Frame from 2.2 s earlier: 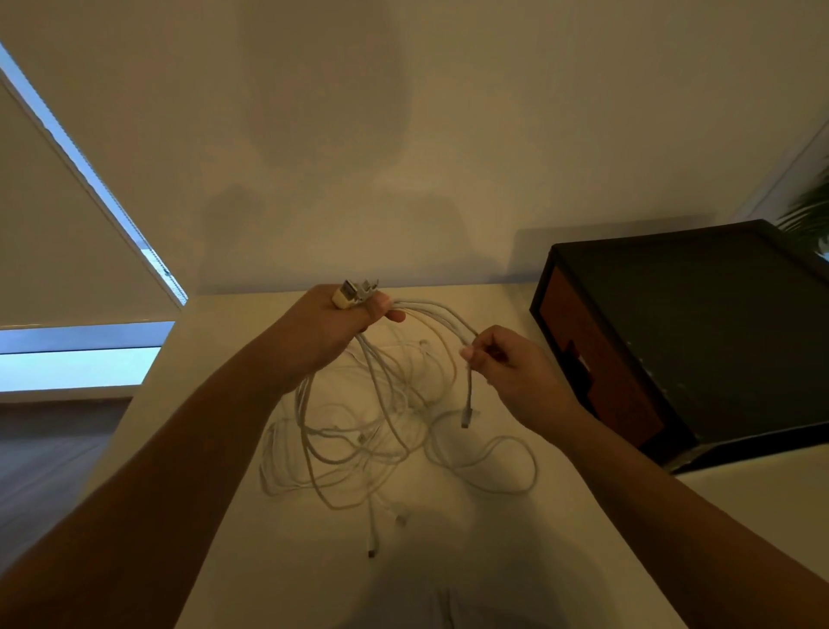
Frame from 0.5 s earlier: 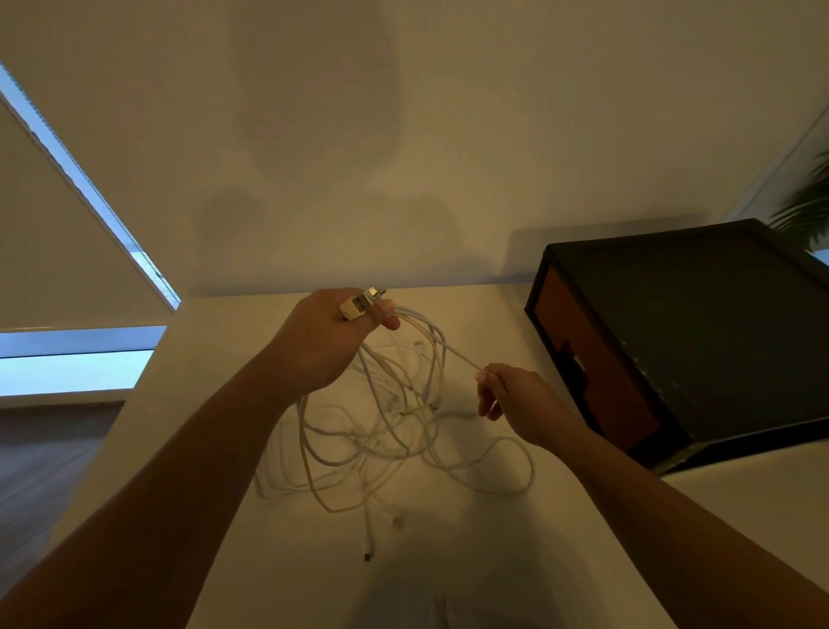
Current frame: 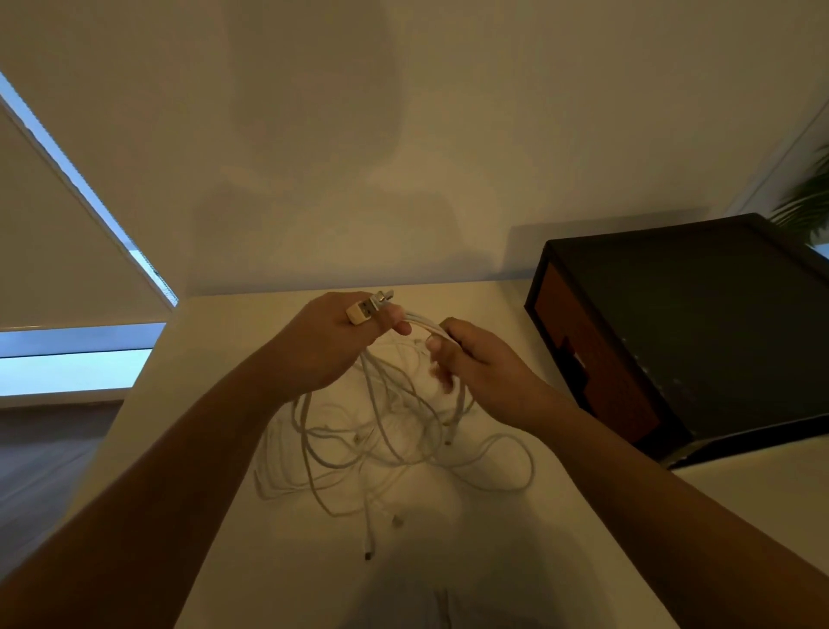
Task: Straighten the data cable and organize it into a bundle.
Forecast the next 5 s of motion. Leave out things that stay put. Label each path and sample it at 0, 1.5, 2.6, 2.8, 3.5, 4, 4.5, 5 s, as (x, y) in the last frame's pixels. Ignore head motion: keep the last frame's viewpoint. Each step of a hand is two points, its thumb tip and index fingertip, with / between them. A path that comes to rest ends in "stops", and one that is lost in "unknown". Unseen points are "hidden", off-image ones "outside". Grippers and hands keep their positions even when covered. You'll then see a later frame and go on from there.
bundle of white data cables: (373, 374) (193, 427) (139, 525) (136, 528) (80, 533) (90, 513) (82, 511) (117, 495)
thin white data cable: hidden hidden (336, 531) (354, 514) (241, 489) (220, 455) stops
left hand: (402, 301)/(408, 332) outside (179, 362)/(156, 397) (177, 364)/(158, 400) (168, 378)/(178, 385) (195, 373)/(175, 382) (156, 325)/(167, 382) (161, 313)/(196, 364)
right hand: (423, 337)/(431, 361) (310, 473)/(326, 489) (362, 522)/(363, 522) (362, 490)/(361, 493) (261, 419)/(244, 407) (226, 375)/(206, 394) (208, 371)/(188, 391) (208, 379)/(198, 371)

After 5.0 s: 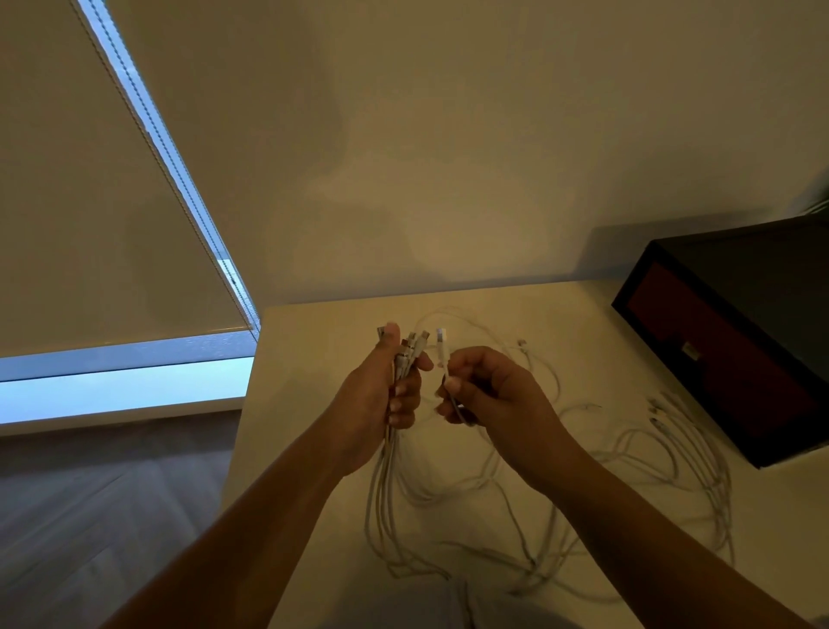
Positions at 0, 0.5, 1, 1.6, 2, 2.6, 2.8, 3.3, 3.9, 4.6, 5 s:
bundle of white data cables: (383, 506) (392, 507) (401, 493) (419, 465) (413, 461) (371, 407) (377, 424) (378, 430) (370, 437) (360, 426) (379, 434)
thin white data cable: (492, 460) (498, 480) (506, 497) (428, 387) (429, 375) (422, 358) (430, 371) (391, 355) (416, 374) (420, 385) (386, 362)
left hand: (388, 319)/(429, 369) (442, 352)/(453, 369) (408, 339)/(424, 361) (385, 307)/(406, 328) (335, 288)/(353, 310) (228, 225)/(247, 254) (271, 235)/(283, 263) (311, 245)/(335, 276) (254, 253)/(272, 280) (203, 241)/(217, 272) (322, 250)/(337, 273)
right hand: (451, 383)/(443, 376) (438, 380)/(440, 383) (428, 394)/(425, 404) (431, 387)/(429, 422) (455, 386)/(462, 409) (535, 405)/(534, 424) (526, 423)/(522, 426) (397, 363)/(410, 388) (498, 398)/(502, 422) (539, 426)/(558, 446) (379, 387)/(381, 377)

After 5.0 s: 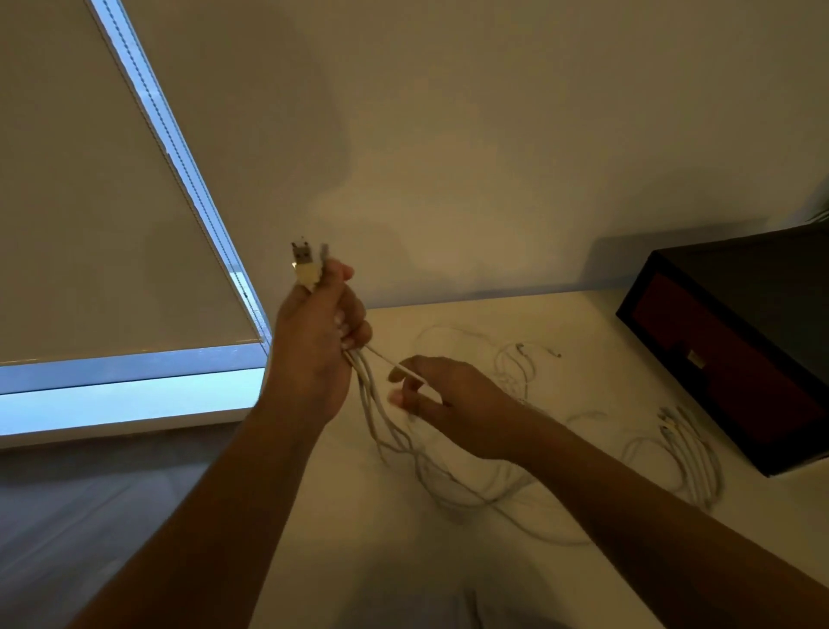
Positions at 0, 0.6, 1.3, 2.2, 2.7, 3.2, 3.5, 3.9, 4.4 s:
bundle of white data cables: (389, 434) (405, 424) (377, 435) (376, 463) (356, 458) (359, 462) (359, 463) (353, 461) (366, 461)
thin white data cable: (395, 366) (409, 363) (485, 417) (466, 366) (470, 357) (456, 387) (437, 376) (438, 367) (449, 376)
left hand: (335, 260)/(349, 281) (315, 255)/(341, 284) (306, 256)/(311, 278) (368, 364)/(392, 358) (321, 345)/(334, 353) (325, 348)/(345, 353) (355, 352)/(376, 359) (345, 347)/(367, 353) (388, 354)/(396, 370)
right hand: (388, 391)/(390, 381) (419, 376)/(436, 419) (519, 422)/(537, 457) (526, 367)/(550, 396) (591, 368)/(603, 398) (532, 424)/(542, 382) (427, 402)/(430, 377) (458, 363)/(466, 407) (464, 380)/(484, 413)

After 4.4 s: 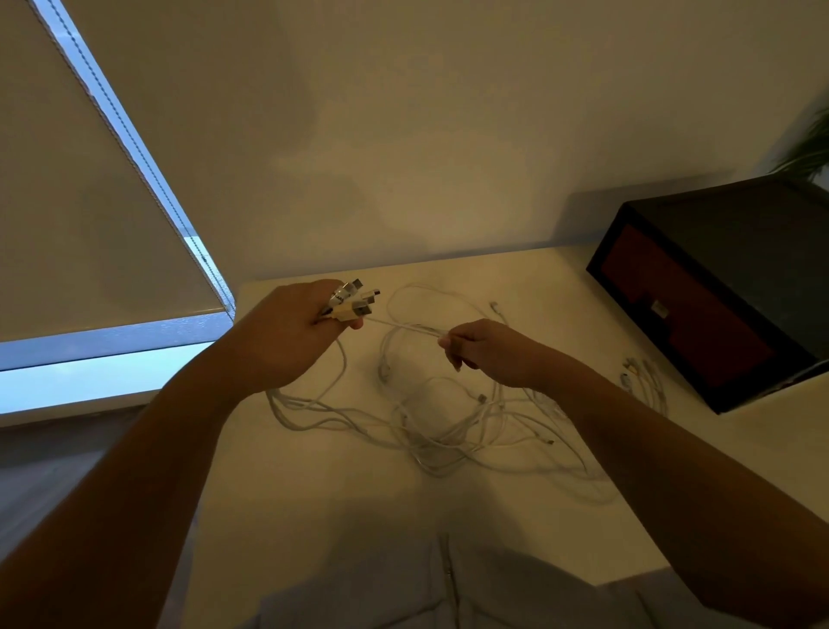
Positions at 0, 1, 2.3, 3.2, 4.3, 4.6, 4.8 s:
bundle of white data cables: (337, 419) (331, 420) (358, 427) (355, 425) (344, 411) (336, 409) (334, 405)
thin white data cable: (421, 331) (445, 342) (470, 333) (482, 337) (437, 356) (382, 411) hidden
left hand: (356, 309)/(365, 326) (281, 306)/(307, 309) (412, 320)/(386, 332) (395, 313)/(371, 326) (371, 267)/(355, 273) (342, 246)/(349, 255) (343, 229)/(331, 255)
right hand: (437, 335)/(457, 367) (572, 369)/(583, 401) (502, 332)/(513, 363) (544, 347)/(533, 369) (520, 421)/(494, 413) (594, 380)/(559, 351) (490, 378)/(485, 328)

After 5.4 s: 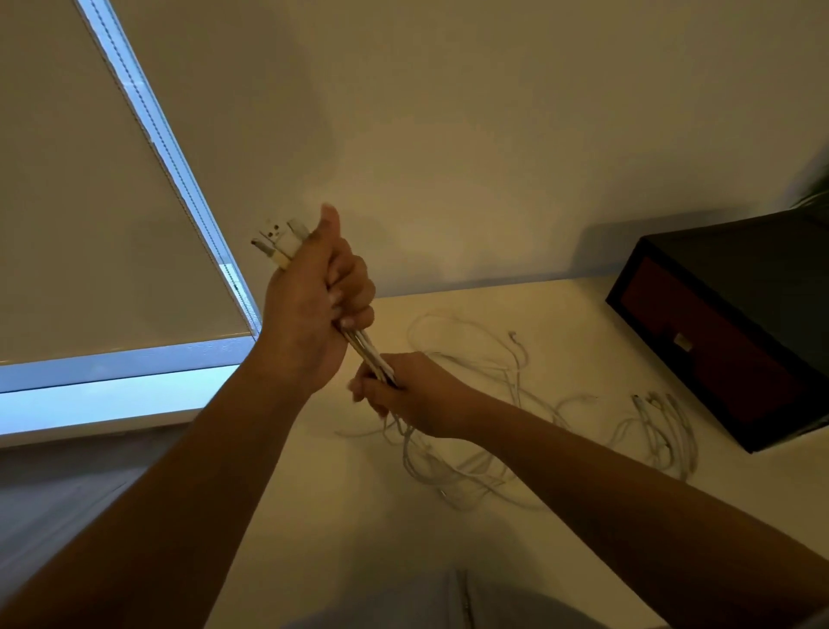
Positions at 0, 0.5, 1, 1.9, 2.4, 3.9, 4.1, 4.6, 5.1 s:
bundle of white data cables: (373, 363) (370, 350) (436, 415) (514, 324) (513, 329) (479, 508) (466, 504) (435, 498) (408, 496)
left hand: (330, 205)/(329, 280) (201, 163)/(201, 233) (420, 375)/(441, 365) (423, 271)/(421, 291) (371, 251)/(390, 285) (435, 370)/(417, 395) (438, 364)/(427, 393) (427, 371)/(417, 396) (415, 371)/(410, 390)
right hand: (354, 381)/(357, 397) (466, 398)/(481, 416) (482, 414)/(509, 427) (639, 405)/(655, 415) (695, 439)/(701, 445) (604, 441)/(600, 433) (597, 436)/(588, 436) (557, 423)/(564, 422) (568, 429)/(580, 424)

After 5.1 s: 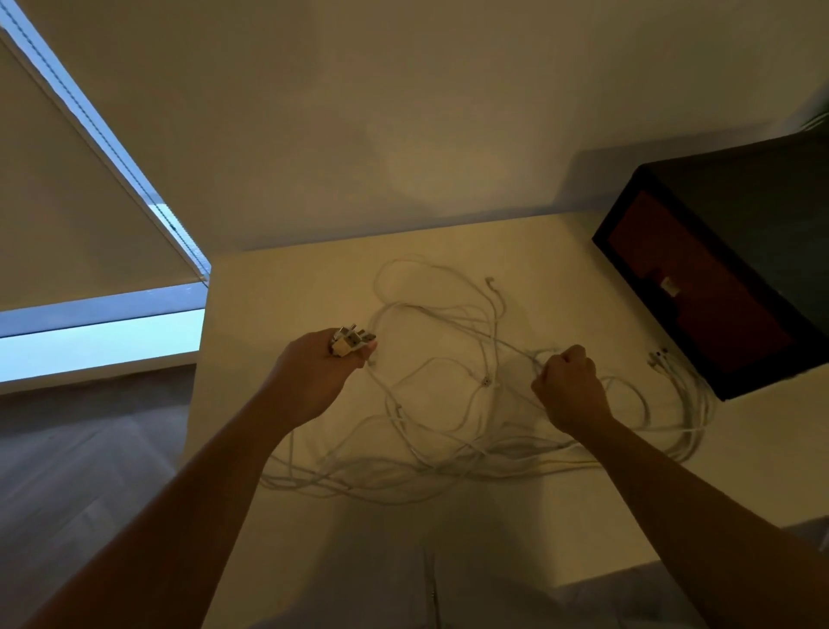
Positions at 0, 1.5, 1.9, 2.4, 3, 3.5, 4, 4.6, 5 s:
bundle of white data cables: (363, 476) (345, 454) (348, 447) (348, 448) (351, 440) (353, 429) (310, 423) (299, 421) (319, 417)
thick white data cable: (541, 363) (454, 402) (460, 407) (462, 400) (461, 416) (476, 419) (420, 348) (424, 351) (376, 336)
left hand: (371, 337)/(366, 358) (392, 298)/(372, 322) (388, 300)/(395, 306) (387, 290)/(398, 292) (396, 279)/(404, 319) (373, 261)/(384, 298) (314, 219)/(312, 254) (278, 190)/(273, 231) (347, 231)/(349, 273)
right hand: (542, 384)/(555, 378) (440, 375)/(404, 349) (430, 377)/(403, 359) (433, 359)/(418, 378) (398, 350)/(402, 389) (397, 328)/(412, 379) (441, 365)/(461, 388) (484, 391)/(494, 391) (369, 340)/(374, 367)

